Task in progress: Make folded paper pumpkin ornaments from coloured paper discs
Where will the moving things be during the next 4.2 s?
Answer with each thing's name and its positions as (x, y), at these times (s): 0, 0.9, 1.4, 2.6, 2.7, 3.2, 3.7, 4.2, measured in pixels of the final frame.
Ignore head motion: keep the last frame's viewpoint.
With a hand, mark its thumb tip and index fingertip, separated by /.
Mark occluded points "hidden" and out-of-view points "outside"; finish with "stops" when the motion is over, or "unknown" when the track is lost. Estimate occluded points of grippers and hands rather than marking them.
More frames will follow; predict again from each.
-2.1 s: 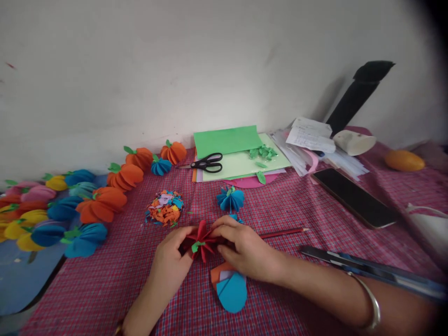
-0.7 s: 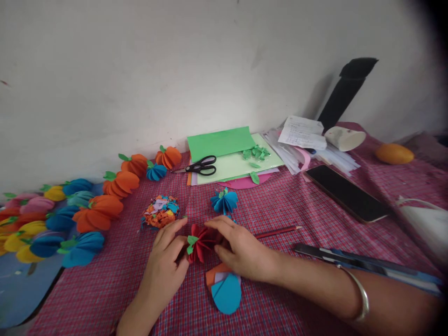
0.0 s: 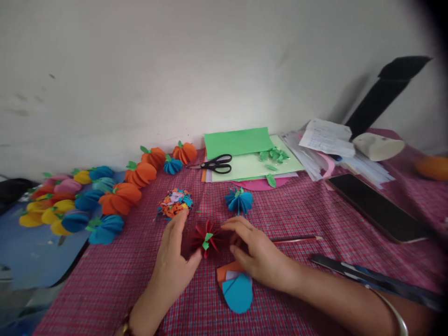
left hand: (193, 241)/(187, 211) (198, 255)/(193, 262) (198, 251)/(196, 266) (194, 248)/(193, 260) (195, 248)/(194, 259) (202, 254)/(202, 262) (202, 247)/(203, 255) (198, 246)/(200, 254)
right hand: (237, 248)/(219, 232) (236, 247)/(219, 231) (236, 245)/(219, 227) (226, 262)/(213, 252) (225, 264)/(214, 255) (222, 267)/(212, 259) (223, 267)/(212, 257) (226, 263)/(218, 260)

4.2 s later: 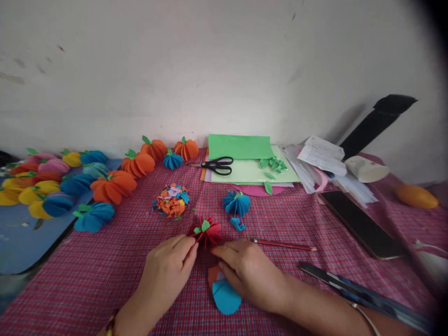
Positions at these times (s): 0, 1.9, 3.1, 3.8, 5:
left hand: (193, 243)/(193, 251) (163, 217)/(166, 235) (189, 235)/(191, 234) (181, 234)/(187, 234) (157, 229)/(151, 257)
right hand: (219, 262)/(211, 259) outside (245, 255)/(241, 257) unknown

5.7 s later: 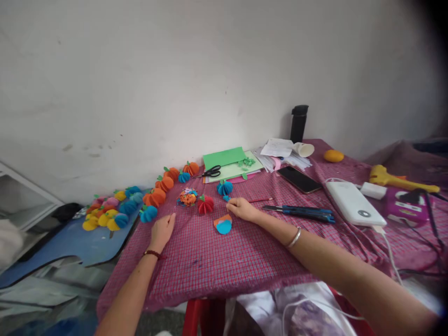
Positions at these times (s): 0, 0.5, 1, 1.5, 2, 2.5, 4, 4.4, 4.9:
red paper pumpkin with green leaf: (205, 205) (205, 205) (205, 205) (205, 205) (205, 203) (222, 198) (233, 206) stops
left hand: (176, 216)/(173, 226) (131, 242)/(133, 248) (131, 241)/(131, 249) (186, 216)/(187, 219) (203, 209)/(202, 218) (218, 203)/(217, 211) (229, 210)/(229, 217) (229, 209)/(229, 212) (226, 209)/(226, 210)
right hand: (228, 207)/(232, 213) (227, 209)/(233, 215) (229, 213)/(234, 218) (232, 212)/(235, 218) (232, 215)/(232, 219) (236, 202)/(233, 200) (240, 205)/(237, 207) stops

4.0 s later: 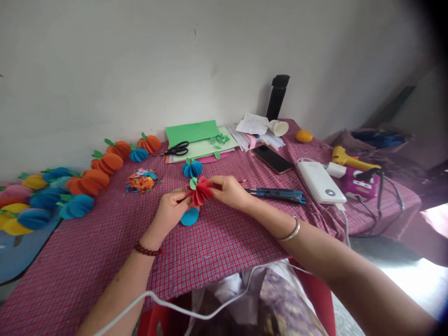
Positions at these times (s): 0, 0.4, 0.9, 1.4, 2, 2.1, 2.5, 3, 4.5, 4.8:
left hand: (195, 197)/(195, 205) (194, 196)/(195, 199) (191, 196)/(191, 196) (195, 198)/(195, 199) (191, 192)/(194, 198) (193, 193)/(194, 197) (194, 196)/(195, 201) (196, 196)/(197, 201) (195, 195)/(197, 195) (195, 196)/(197, 197)
right hand: (209, 189)/(206, 192) (208, 191)/(207, 195) (209, 191)/(206, 194) (207, 192)/(205, 195) (207, 193)/(203, 196) (207, 193)/(203, 196) (205, 196)/(204, 199) (204, 196)/(205, 201) (206, 192)/(204, 195) (204, 194)/(205, 197)

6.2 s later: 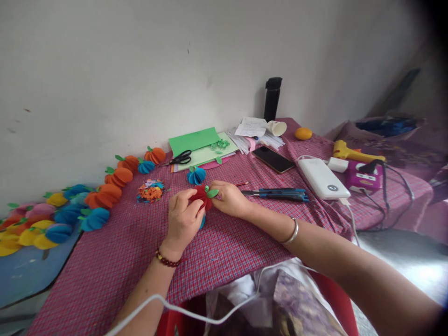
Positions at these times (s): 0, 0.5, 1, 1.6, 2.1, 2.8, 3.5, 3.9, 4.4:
left hand: (200, 205)/(204, 204) (200, 204)/(203, 203) (199, 200)/(200, 204) (198, 201)/(198, 211) (196, 199)/(196, 204) (203, 203)/(198, 203) (201, 201)/(196, 201) (200, 202)/(194, 201) (198, 201)/(192, 200)
right hand: (211, 197)/(213, 202) (210, 197)/(212, 203) (208, 198)/(210, 203) (208, 201)/(208, 206) (207, 200)/(210, 204) (209, 196)/(207, 197) (206, 197)/(205, 198) (205, 198)/(204, 196) (206, 199)/(203, 193)

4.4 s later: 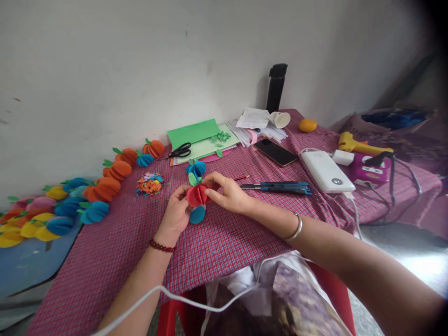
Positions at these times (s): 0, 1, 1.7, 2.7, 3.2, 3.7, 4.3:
left hand: (198, 194)/(192, 193) (202, 194)/(198, 197) (204, 196)/(201, 198) (205, 196)/(201, 195) (203, 193)/(202, 192) (203, 193)/(203, 192) (202, 196)/(203, 200)
right hand: (206, 192)/(203, 186) (208, 194)/(208, 197) (209, 192)/(205, 192) (213, 188)/(201, 181) (209, 188)/(207, 192) (210, 191)/(214, 196) (208, 192)/(211, 197)

